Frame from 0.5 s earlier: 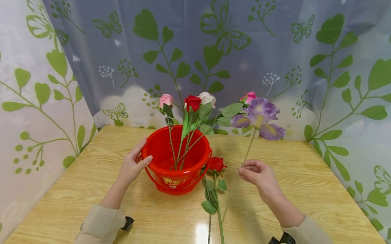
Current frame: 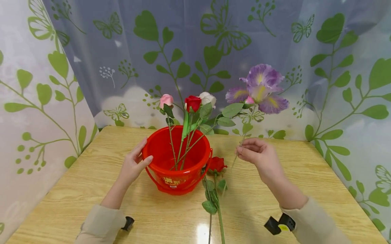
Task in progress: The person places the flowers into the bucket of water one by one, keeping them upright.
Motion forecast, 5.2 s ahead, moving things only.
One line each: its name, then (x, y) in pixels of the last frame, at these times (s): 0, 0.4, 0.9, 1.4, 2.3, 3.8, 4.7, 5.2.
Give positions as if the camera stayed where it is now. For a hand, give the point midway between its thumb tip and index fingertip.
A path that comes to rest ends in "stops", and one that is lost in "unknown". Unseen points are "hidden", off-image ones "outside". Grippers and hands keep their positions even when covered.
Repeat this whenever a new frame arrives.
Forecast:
purple iris flower: (259, 91) (251, 69) (239, 49) (235, 38) (194, 83) (180, 103) (176, 104) (176, 104)
right hand: (236, 145) (229, 128) (218, 112) (210, 103) (187, 136) (184, 145) (197, 145) (212, 158)

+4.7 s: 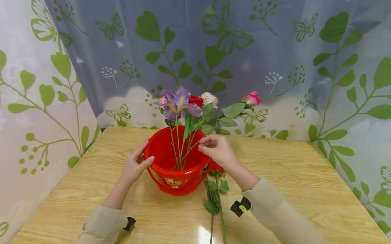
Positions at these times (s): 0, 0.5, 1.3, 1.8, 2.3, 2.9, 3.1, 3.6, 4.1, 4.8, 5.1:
large open red rose: (216, 168) (216, 168) (216, 168) (216, 168) (216, 168) (217, 166) (217, 166) (219, 166) (223, 161) (237, 146) (240, 139)
right hand: (199, 145) (213, 158) (224, 186) (223, 199) (221, 200) (218, 200) (217, 200) (217, 200) (222, 196) (230, 185) (233, 179)

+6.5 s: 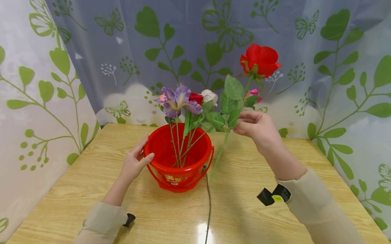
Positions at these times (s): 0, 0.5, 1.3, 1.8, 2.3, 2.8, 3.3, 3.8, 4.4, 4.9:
large open red rose: (260, 62) (251, 50) (208, 92) (198, 99) (203, 107) stops
right hand: (233, 119) (218, 105) (196, 136) (192, 142) (193, 141) (203, 143) (209, 150) (213, 160) (217, 173) (217, 181)

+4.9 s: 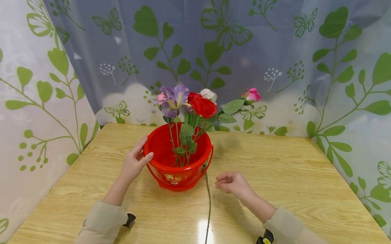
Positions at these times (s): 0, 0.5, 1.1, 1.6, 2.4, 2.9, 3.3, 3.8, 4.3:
peach rose with thin stem: (208, 185) (208, 185) (208, 185) (207, 184) (209, 179) (219, 168) (234, 158) (246, 123) (240, 90)
right hand: (216, 180) (213, 183) (208, 183) (205, 185) (206, 183) (215, 175) (226, 166) (235, 132) (223, 106)

